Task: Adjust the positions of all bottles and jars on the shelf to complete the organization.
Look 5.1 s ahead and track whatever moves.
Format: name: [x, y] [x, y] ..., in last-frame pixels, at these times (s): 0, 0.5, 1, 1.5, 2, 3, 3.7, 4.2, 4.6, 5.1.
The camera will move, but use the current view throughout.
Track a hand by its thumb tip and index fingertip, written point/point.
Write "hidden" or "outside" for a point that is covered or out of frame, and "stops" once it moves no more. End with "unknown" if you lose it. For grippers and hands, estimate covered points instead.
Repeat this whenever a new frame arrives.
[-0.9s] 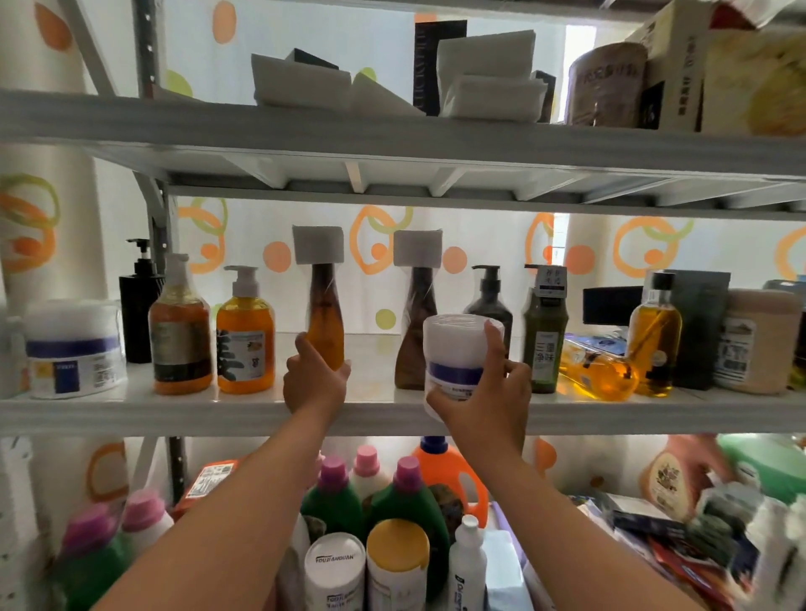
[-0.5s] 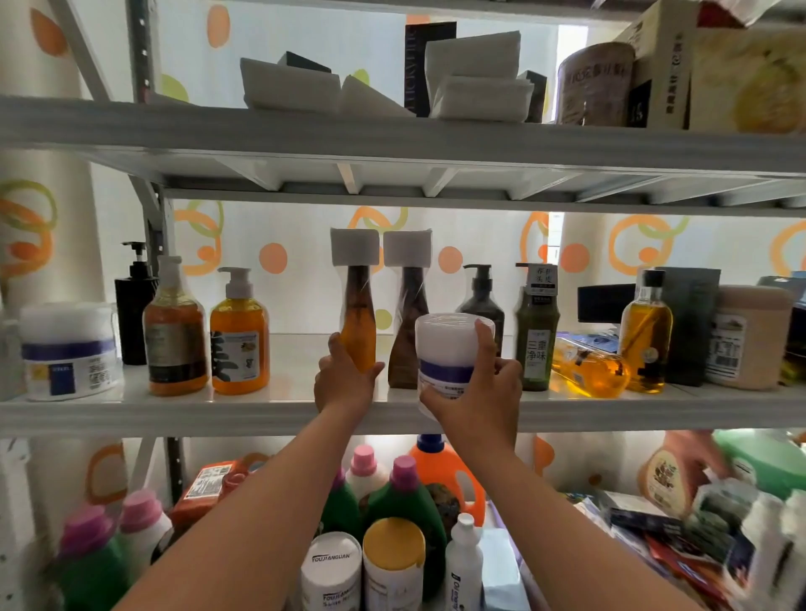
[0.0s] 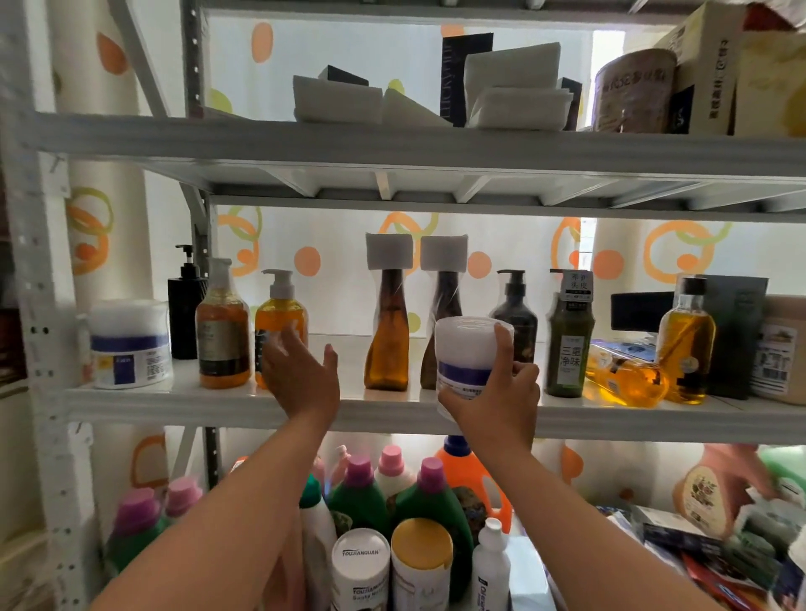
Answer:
white jar with blue band: [471, 362] [443, 359] [443, 359] [437, 360] [418, 361] [386, 361] [187, 358] [192, 346] [203, 346] [209, 343]
orange pump bottle with white and black label: [281, 330] [283, 333] [331, 334] [339, 339] stops
amber pump bottle with brown label: [223, 333] [223, 333] [223, 333] [223, 333] [230, 330] [282, 327] stops
left hand: [328, 342]/[287, 324] [309, 358]/[259, 347] [353, 358]/[311, 345] [302, 332]/[253, 323] [253, 355]/[205, 333] [306, 354]/[254, 326] [168, 362]/[166, 346] [188, 370]/[168, 338] [193, 368]/[181, 343] [202, 365]/[193, 346]
right hand: [442, 382]/[501, 325] [415, 378]/[471, 323] [416, 382]/[470, 324] [410, 382]/[466, 324] [391, 382]/[447, 323] [359, 382]/[414, 321] [155, 384]/[222, 309] [180, 375]/[218, 334] [204, 382]/[235, 350] [202, 395]/[219, 366]

